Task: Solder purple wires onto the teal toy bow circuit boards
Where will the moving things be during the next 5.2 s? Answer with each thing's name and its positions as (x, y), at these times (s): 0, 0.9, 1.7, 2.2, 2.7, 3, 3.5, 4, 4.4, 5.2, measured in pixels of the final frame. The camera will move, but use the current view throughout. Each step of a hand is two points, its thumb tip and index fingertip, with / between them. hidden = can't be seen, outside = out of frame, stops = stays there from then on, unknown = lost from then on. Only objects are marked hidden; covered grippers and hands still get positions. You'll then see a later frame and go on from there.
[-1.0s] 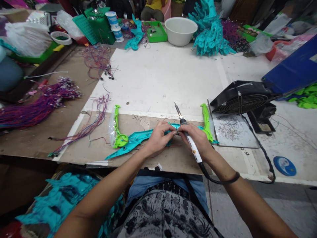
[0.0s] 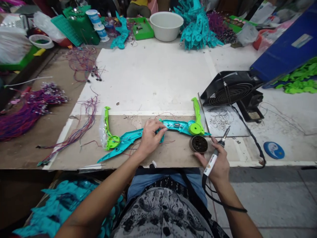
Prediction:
white-handled soldering iron: (214, 157) (181, 139) (186, 134) (187, 133) (188, 133) (187, 133) (186, 133) (185, 133) (183, 133) (181, 137)
right hand: (196, 154)/(212, 143) (175, 134)/(169, 131) (176, 129)/(176, 124) (175, 128)/(177, 123) (176, 129)/(178, 122) (175, 129)/(177, 122) (175, 129)/(176, 124) (175, 128)/(174, 124) (175, 127)/(173, 124) (174, 131)/(167, 130)

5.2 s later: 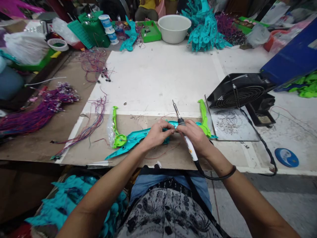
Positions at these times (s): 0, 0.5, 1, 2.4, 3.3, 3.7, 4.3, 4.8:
white-handled soldering iron: (187, 138) (195, 132) (187, 137) (218, 169) (186, 139) (208, 147) (225, 149) (170, 120)
round dark flux tin: hidden hidden hidden (204, 153) (178, 131) (196, 133) hidden hidden
left hand: (174, 131)/(175, 132) (174, 130)/(176, 131) (174, 130)/(176, 132) (172, 130)/(173, 131) (170, 128)/(171, 131) (168, 128)/(169, 130) (165, 127)/(166, 128) (167, 129)/(169, 131)
right hand: (180, 132)/(173, 130) (180, 129)/(180, 122) (179, 130)/(173, 129) (197, 159)/(213, 151) (181, 138)/(176, 129) (195, 143)/(202, 134) (212, 140)/(210, 136) (167, 119)/(162, 117)

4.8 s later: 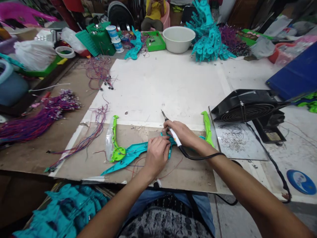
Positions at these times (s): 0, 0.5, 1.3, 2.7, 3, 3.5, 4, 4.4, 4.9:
white-handled soldering iron: (173, 133) (181, 132) (183, 132) (185, 132) (185, 132) (186, 133) (187, 133) (218, 146) (183, 135)
left hand: (169, 144)/(171, 145) (172, 143)/(173, 144) (171, 136)/(173, 137) stops
right hand: (170, 132)/(164, 130) (176, 133)/(172, 128) (177, 132)/(172, 128) (178, 133)/(175, 128) (179, 134)/(175, 129) (179, 134)/(175, 130) (178, 131)/(175, 130) (197, 136)/(194, 129) (179, 134)/(172, 132)

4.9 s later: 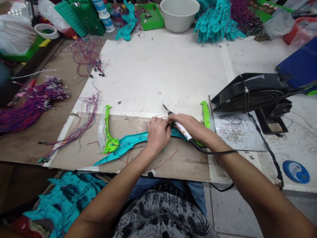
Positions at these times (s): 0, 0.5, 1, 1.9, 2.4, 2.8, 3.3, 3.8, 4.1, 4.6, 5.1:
white-handled soldering iron: (179, 126) (182, 135) (180, 134) (181, 135) (218, 160) (214, 158) (216, 160) (217, 159) (214, 156) (213, 149) (185, 133)
left hand: (168, 126)/(169, 127) (168, 130)/(169, 132) (169, 131)/(170, 133) stops
right hand: (175, 125)/(167, 123) (175, 129)/(170, 127) (175, 130)/(168, 126) (174, 131)/(168, 127) (194, 144)/(191, 143) (191, 143)/(187, 142) (192, 144)/(186, 142) (193, 144)/(188, 143) (193, 142)/(188, 142) (195, 138)/(192, 134) (176, 131)/(171, 126)

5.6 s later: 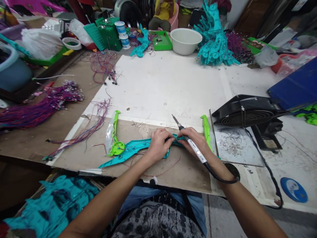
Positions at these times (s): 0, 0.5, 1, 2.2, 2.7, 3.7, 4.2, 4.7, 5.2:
white-handled soldering iron: (191, 142) (190, 142) (221, 170) (220, 168) (210, 157) (198, 148) (194, 140) (191, 138) (194, 137)
right hand: (181, 139)/(178, 137) (181, 140)/(179, 134) (200, 153)/(196, 152) (200, 151)/(194, 152) (195, 147)/(192, 140) (188, 139)/(183, 136) (181, 139)/(180, 128) (179, 137)/(179, 127) (180, 136)/(181, 126)

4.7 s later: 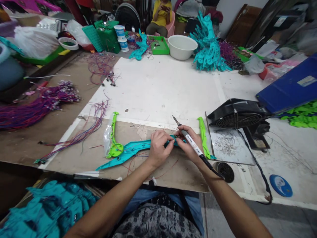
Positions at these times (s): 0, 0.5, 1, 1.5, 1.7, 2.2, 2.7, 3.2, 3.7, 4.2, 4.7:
white-handled soldering iron: (189, 139) (192, 138) (189, 139) (194, 147) (194, 148) (186, 145) (197, 158) (190, 169) (181, 153) (192, 154) (187, 152)
left hand: (174, 140)/(174, 142) (172, 138)/(172, 140) (169, 135)/(171, 135) (154, 132)/(159, 130) (160, 132)/(166, 134) (163, 134)/(166, 133) (170, 137)/(170, 131) (172, 143)/(173, 142) (171, 145)/(175, 145) (169, 143)/(170, 141) (170, 143)/(173, 140)
right hand: (178, 138)/(178, 128) (179, 137)/(180, 128) (179, 137)/(178, 130) (182, 142)/(180, 138) (182, 142)/(180, 137) (179, 139)/(175, 135) (186, 149)/(182, 144) (182, 160)/(178, 155) (175, 147)/(169, 140) (181, 147)/(182, 141) (178, 145)/(177, 139)

